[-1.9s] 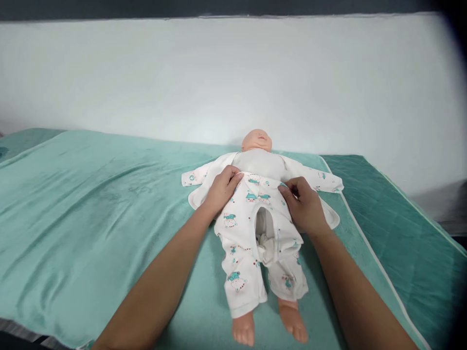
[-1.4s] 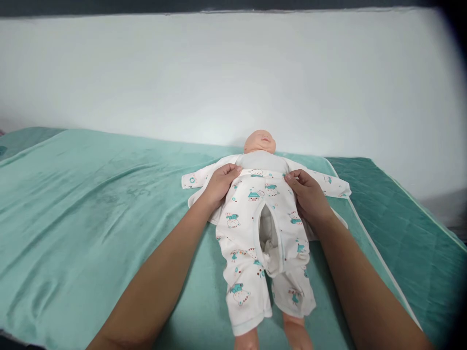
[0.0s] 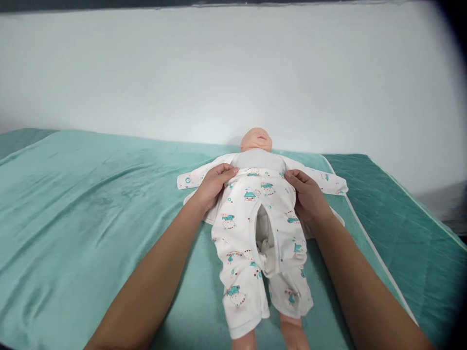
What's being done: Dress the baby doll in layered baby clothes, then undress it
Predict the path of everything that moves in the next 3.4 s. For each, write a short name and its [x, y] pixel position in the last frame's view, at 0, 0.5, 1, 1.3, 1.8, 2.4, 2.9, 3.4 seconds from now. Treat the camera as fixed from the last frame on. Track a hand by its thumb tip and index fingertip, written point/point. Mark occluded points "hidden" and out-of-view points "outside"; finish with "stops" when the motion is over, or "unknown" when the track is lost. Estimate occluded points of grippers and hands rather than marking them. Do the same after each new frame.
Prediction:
white printed baby pants: [252, 233] [252, 233] [252, 232] [251, 233] [255, 220] [256, 225] stops
left hand: [240, 170]/[235, 174] [239, 170]/[236, 174] [241, 174]/[236, 179] [243, 173]/[239, 178] [241, 158]/[235, 165] [229, 179]/[230, 179] [227, 195]/[229, 188] [227, 195]/[231, 188]
right hand: [285, 174]/[287, 178] [285, 174]/[287, 177] [283, 181]/[285, 182] [280, 182]/[287, 186] [277, 160]/[284, 170] [284, 191]/[287, 189] [283, 189]/[282, 189] [281, 192]/[281, 189]

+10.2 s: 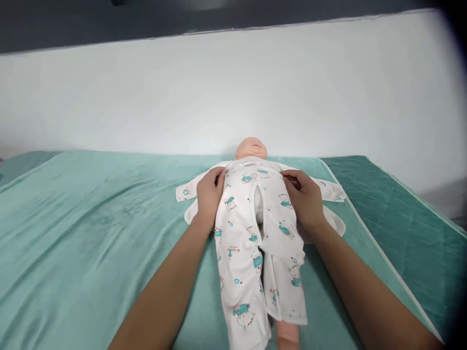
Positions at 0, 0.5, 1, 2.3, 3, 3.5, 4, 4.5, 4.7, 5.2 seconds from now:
white printed baby pants: [253, 238] [251, 240] [251, 238] [255, 233] [257, 223] [259, 228] [256, 235] [258, 247] [257, 249] [256, 260]
left hand: [224, 174]/[227, 172] [246, 170]/[243, 170] [247, 170]/[239, 172] [226, 229]/[231, 209] [245, 233]/[249, 222] [233, 233]/[231, 241] [211, 237]/[219, 239] [214, 237]/[210, 252] [225, 287]/[221, 296] [231, 342]/[231, 336]
right hand: [286, 179]/[282, 175] [260, 174]/[266, 173] [264, 173]/[268, 178] [290, 230]/[280, 208] [270, 245]/[262, 226] [273, 256]/[266, 231] [291, 243]/[288, 245] [305, 294]/[301, 285] [302, 328]/[298, 312] outside

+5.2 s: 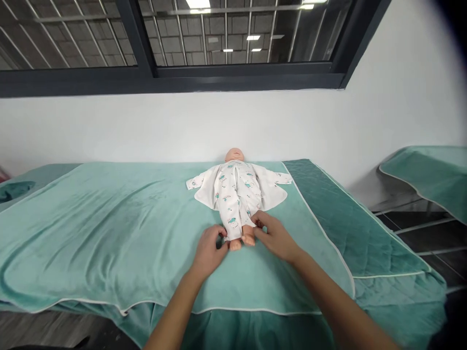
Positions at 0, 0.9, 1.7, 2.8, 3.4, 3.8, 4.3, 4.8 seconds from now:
white printed baby pants: [236, 199] [240, 209] stops
white printed baby shirt: [263, 180] [263, 180] [263, 182] [246, 181] [240, 182] [239, 183] [238, 183] [235, 193]
left hand: [227, 241]/[227, 238] [223, 245]/[222, 249] [201, 193]/[198, 191] [198, 190]/[198, 192] [222, 173]/[223, 173] [234, 194]/[235, 193] [219, 198]/[221, 201] [230, 160]/[232, 159]
right hand: [256, 229]/[257, 229] [268, 243]/[265, 247] [273, 199]/[272, 196] [248, 198]/[247, 195] [269, 185]/[267, 197] [268, 185]/[266, 196] [262, 190]/[263, 197] [240, 158]/[242, 163]

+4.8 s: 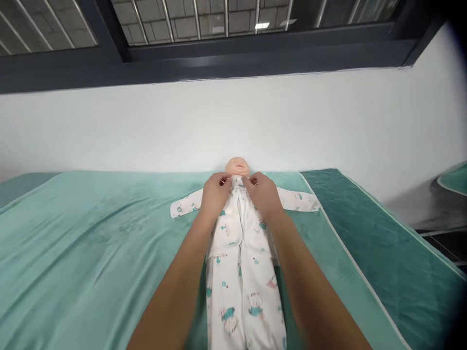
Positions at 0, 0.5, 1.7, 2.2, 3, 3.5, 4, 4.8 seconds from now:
right hand: [245, 178]/[249, 185] [246, 180]/[247, 185] [238, 177]/[236, 178] [238, 181]/[234, 178] [247, 179]/[240, 180] [249, 180]/[241, 182] [247, 179]/[240, 182] [242, 190]/[231, 185]

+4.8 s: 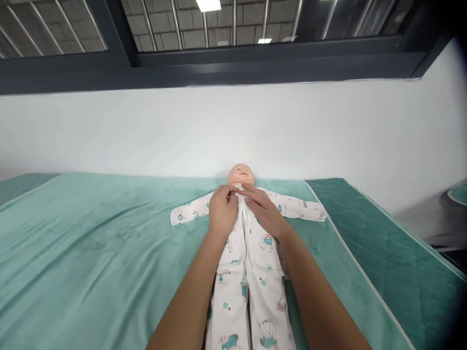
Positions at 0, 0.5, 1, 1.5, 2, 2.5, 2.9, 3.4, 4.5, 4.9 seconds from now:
left hand: [232, 194]/[240, 192] [236, 206]/[237, 207] [243, 204]/[245, 208] [241, 204]/[244, 210] [238, 204]/[243, 210] [238, 205]/[242, 211] [241, 205]/[245, 211] [240, 207]/[245, 213] [243, 231]/[242, 234] [247, 228]/[243, 234]
right hand: [248, 199]/[237, 193] [244, 217]/[250, 205] [251, 210]/[251, 213] [254, 207]/[254, 212] [246, 204]/[244, 209] [248, 208]/[245, 205] [245, 212]/[242, 208] [244, 216]/[243, 202] [251, 229]/[262, 244] [249, 225]/[255, 243]

